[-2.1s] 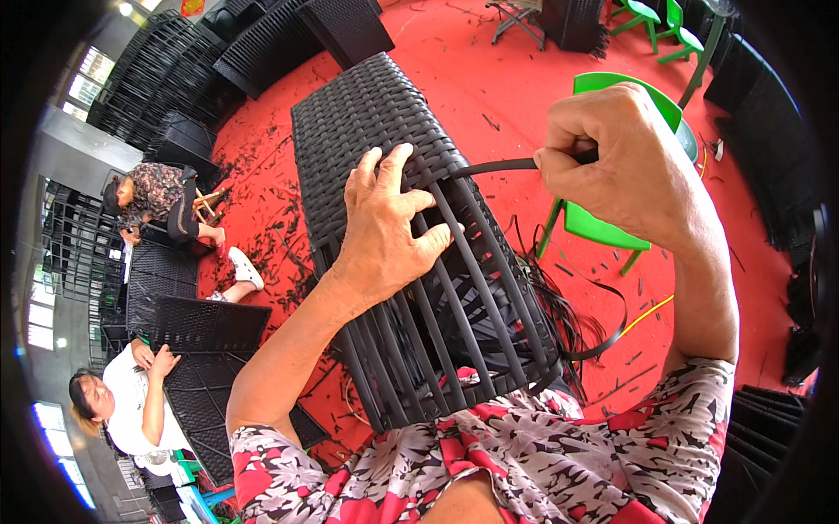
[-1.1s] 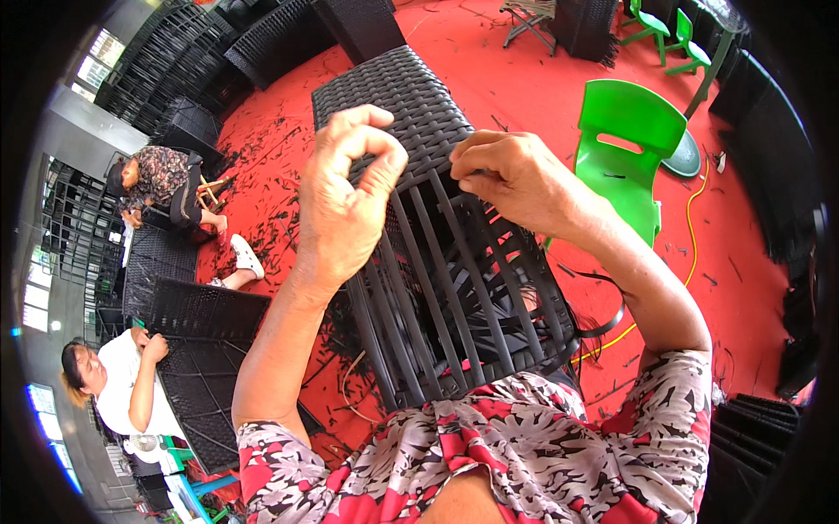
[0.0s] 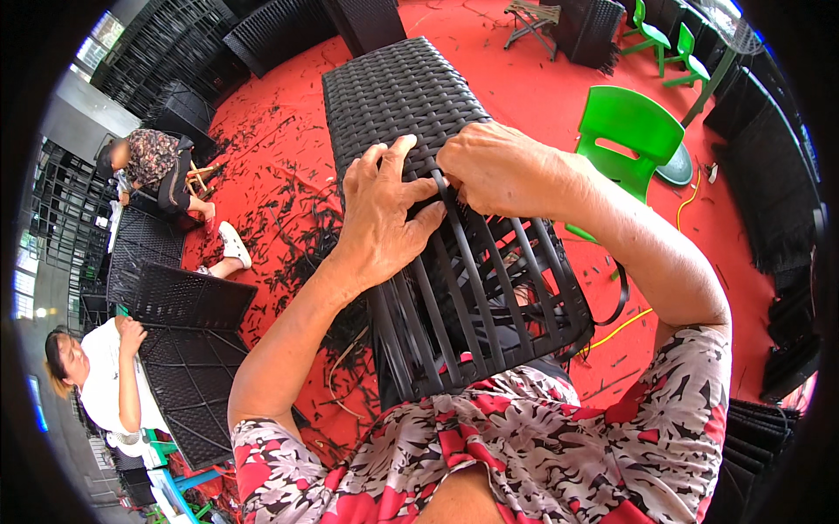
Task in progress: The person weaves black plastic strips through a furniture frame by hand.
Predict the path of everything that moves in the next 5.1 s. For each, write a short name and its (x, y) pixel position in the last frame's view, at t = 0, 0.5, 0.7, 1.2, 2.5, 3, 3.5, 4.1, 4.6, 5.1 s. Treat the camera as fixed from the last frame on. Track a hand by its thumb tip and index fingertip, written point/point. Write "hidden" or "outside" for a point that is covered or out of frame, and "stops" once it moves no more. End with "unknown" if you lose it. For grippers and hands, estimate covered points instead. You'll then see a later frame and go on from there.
black woven furniture frame: (435, 220) (435, 221) (435, 221) (429, 218) (374, 244) (373, 245) (383, 244) (374, 250) (353, 273) (337, 260)
black plastic strip: (443, 186) (397, 171) (419, 178) (411, 204) (374, 234) (382, 207) (339, 212) (378, 230) (333, 247) (350, 215)
left hand: (434, 211)/(436, 191) (386, 171)/(390, 168) (389, 224)/(381, 211) (396, 217)/(392, 211) (350, 237)/(351, 241) (378, 243)/(361, 236) (410, 236)/(392, 239) (406, 238)/(397, 228) (312, 245)/(307, 252) (320, 205)/(341, 206)
right hand: (476, 183)/(469, 180) (409, 179)/(403, 179) (423, 171)/(426, 166) (410, 183)/(407, 170) (376, 213)/(380, 194) (350, 175)/(351, 156) (323, 208)/(319, 188) (372, 224)/(381, 208) (346, 249)/(361, 244) (299, 218)/(278, 193)

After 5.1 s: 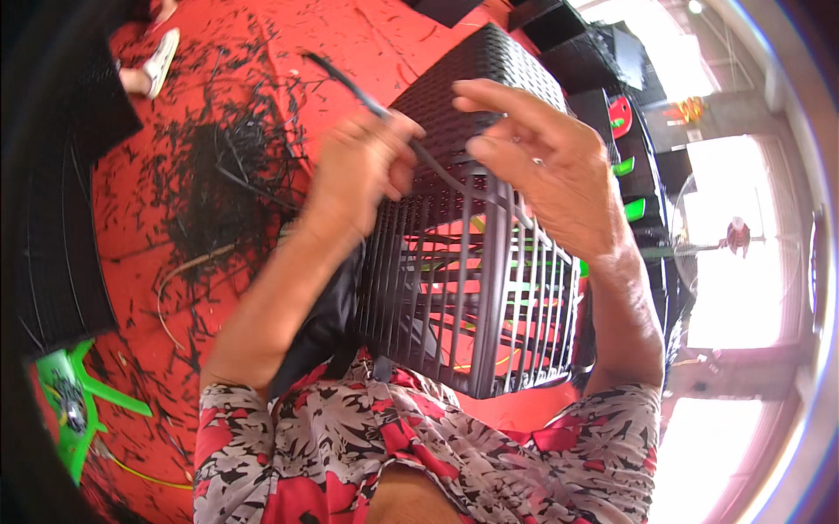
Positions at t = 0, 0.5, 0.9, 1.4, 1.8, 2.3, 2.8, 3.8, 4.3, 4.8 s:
black woven furniture frame: (475, 216) (475, 218) (490, 216) (489, 215) (496, 218) (496, 214) (501, 220) (500, 229) (504, 227) (509, 220)
black plastic strip: (422, 155) (468, 213) (507, 245) (494, 226) (443, 187) (375, 181) (527, 200) (544, 207) (543, 210) (539, 219)
left hand: (403, 117)/(418, 138) (241, 81)/(247, 78) (408, 189)/(408, 177) (408, 188)/(423, 180) (211, 124)/(212, 122) (166, 172)/(167, 163) (542, 212)/(557, 194) (542, 197)/(552, 186) (531, 205)/(552, 202) (565, 159)/(571, 151)
right hand: (478, 142)/(465, 90) (568, 274)/(561, 270) (574, 307)/(577, 294) (591, 269)/(591, 255) (589, 246)/(589, 230) (570, 241)/(570, 222) (561, 231)/(566, 231) (546, 219)/(537, 208) (534, 224)/(524, 211) (566, 214)/(535, 213)

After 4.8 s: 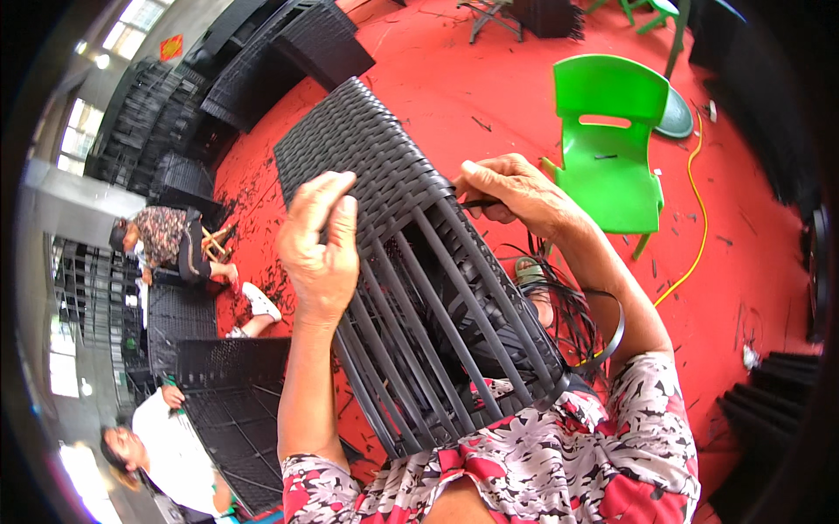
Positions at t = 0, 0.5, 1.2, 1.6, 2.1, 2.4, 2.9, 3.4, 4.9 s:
black plastic strip: (452, 202) (416, 224) (405, 259) (404, 256) (402, 259) (404, 255) (398, 255) (406, 244) hidden
left hand: (346, 194)/(346, 177) (313, 294)/(317, 283) (396, 274)/(393, 272) (403, 275)/(390, 271) (399, 276)/(386, 272) (393, 265)/(385, 258) (392, 265)/(379, 261) (392, 272)/(384, 270) (530, 123)/(511, 109)
right hand: (463, 168)/(455, 194) (476, 155)/(504, 185) (512, 121)/(518, 142) (501, 119)/(510, 157) (505, 125)/(506, 150) (505, 125)/(509, 147) (513, 123)/(513, 152) (502, 139)/(512, 166) (752, 182)/(745, 182)

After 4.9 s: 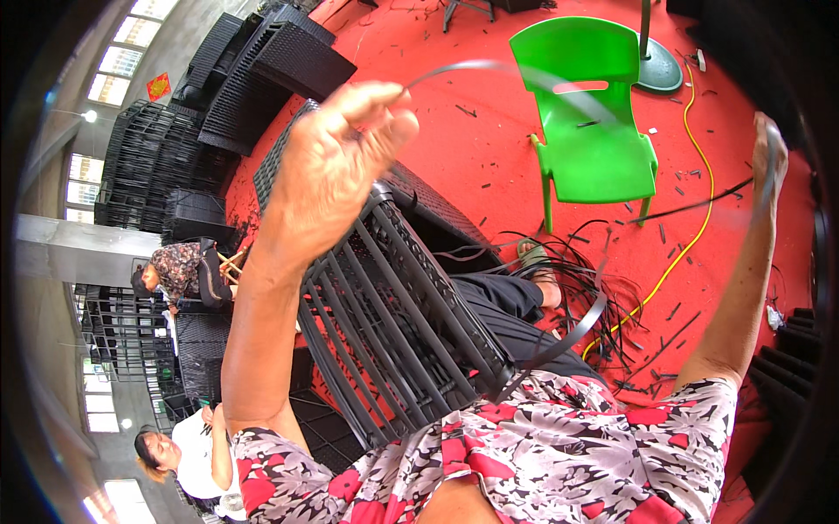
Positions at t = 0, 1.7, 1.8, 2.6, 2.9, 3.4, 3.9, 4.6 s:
black woven furniture frame: (380, 282) (380, 282) (380, 282) (362, 276) (363, 277) (355, 279) (337, 282) (337, 282)
black plastic strip: (577, 94) (467, 203) (436, 190) (435, 215) (438, 224) (398, 229) (343, 208) (369, 234)
left hand: (411, 111)/(410, 100) (534, 173)/(580, 195) (536, 174)/(587, 200) (408, 255)/(385, 240) (406, 255)/(385, 240) (388, 243)/(378, 238) (365, 272)/(347, 260) (331, 250)/(329, 255)
right hand: (742, 115)/(734, 117) (250, 145)/(275, 172) (248, 133)/(274, 163) (459, 195)/(506, 182) (459, 204)/(505, 201) (411, 213)/(435, 197) (374, 208)/(385, 202) (391, 229)/(391, 230)

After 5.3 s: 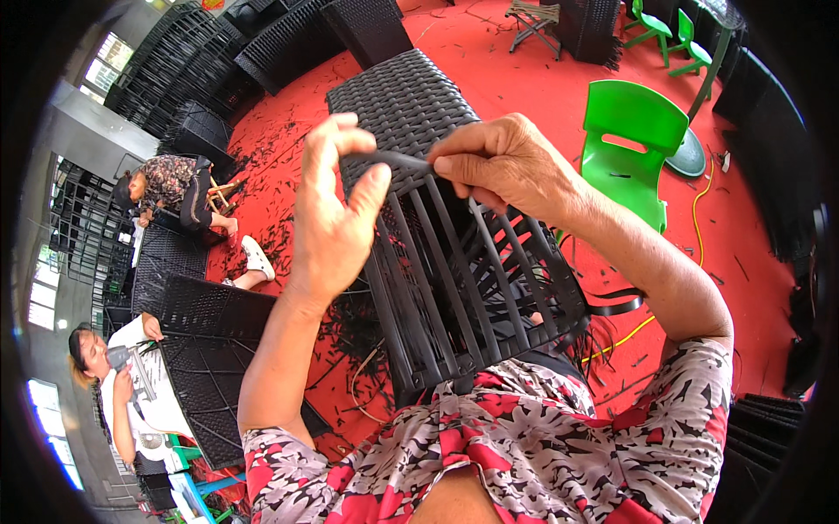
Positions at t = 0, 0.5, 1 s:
black plastic strip: (406, 161) (437, 204) (430, 221)
left hand: (394, 177)/(384, 161) (411, 242)/(405, 210) (408, 230)/(403, 223)
right hand: (440, 173)/(437, 177) (482, 189)/(484, 182) (454, 194)/(460, 196)

